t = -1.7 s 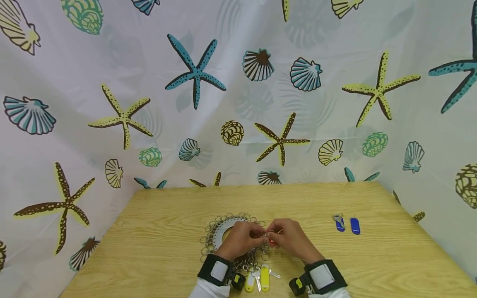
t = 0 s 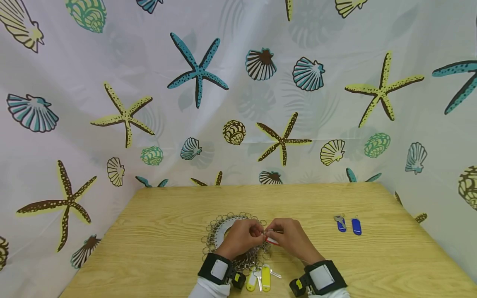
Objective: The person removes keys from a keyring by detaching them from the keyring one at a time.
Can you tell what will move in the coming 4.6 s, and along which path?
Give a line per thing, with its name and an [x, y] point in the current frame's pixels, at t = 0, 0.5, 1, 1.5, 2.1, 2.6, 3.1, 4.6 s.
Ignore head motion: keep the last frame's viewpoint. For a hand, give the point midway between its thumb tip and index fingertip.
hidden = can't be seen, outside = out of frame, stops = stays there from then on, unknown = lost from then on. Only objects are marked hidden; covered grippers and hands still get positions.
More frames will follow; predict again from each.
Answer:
key with red tag: [272, 239] [272, 238] [273, 236] [280, 231] [318, 220] [320, 223] hidden [318, 225]
left hand: [266, 231] [267, 231] [267, 231] [270, 237] [270, 240] [270, 238] [269, 239] [257, 242]
right hand: [266, 229] [268, 227] [266, 226] [277, 222] [315, 211] [319, 213] [307, 218] [260, 239]

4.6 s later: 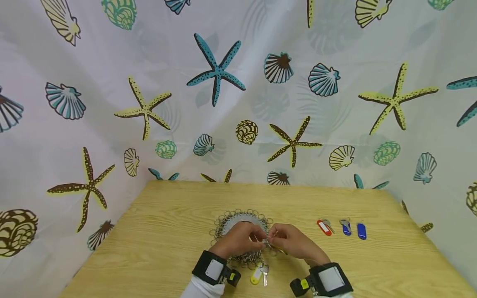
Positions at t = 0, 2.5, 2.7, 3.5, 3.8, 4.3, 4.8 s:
left hand: [266, 238] [275, 235] [274, 238] [275, 234] [275, 238] [272, 237] [271, 235]

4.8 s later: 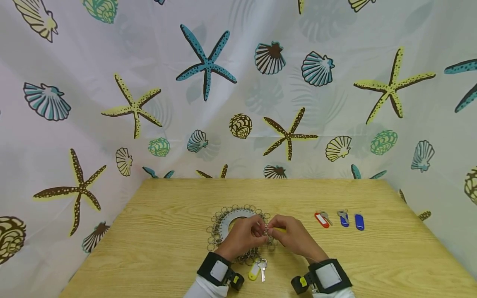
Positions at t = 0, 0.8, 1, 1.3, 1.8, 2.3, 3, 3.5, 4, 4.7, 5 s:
key with yellow tag: [277, 232] [274, 236] [278, 240] [275, 237] [278, 240] [274, 237] [274, 238] [276, 242] stops

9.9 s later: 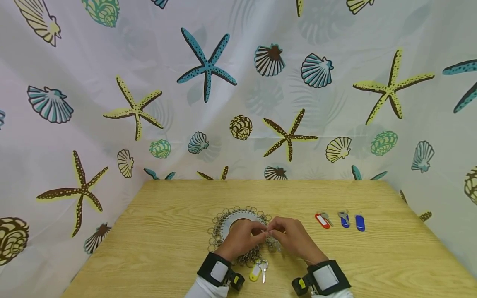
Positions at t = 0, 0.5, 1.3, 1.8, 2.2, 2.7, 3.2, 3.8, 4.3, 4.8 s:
key with yellow tag: [277, 243] [277, 243] [278, 244] [280, 244] [281, 241] [288, 237] [306, 222] stops
left hand: [270, 228] [268, 230] [268, 230] [269, 232] [270, 237] [271, 238] [272, 240] [266, 234] [264, 230] [258, 226]
right hand: [268, 228] [267, 228] [268, 227] [272, 225] [275, 224] [284, 219] [299, 209] [301, 210] [300, 210] [265, 251]

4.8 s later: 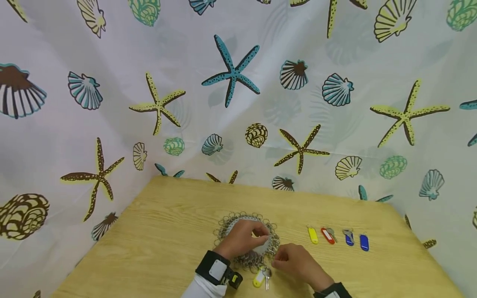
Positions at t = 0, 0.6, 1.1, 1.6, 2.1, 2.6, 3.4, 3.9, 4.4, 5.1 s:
key with yellow tag and white label: [261, 278] [259, 280] [269, 273] [278, 262] [284, 260] stops
left hand: [269, 233] [268, 233] [269, 234] [270, 240] [275, 243] stops
right hand: [273, 258] [262, 264] [269, 256] [275, 244] [275, 241] [274, 240] [277, 237] stops

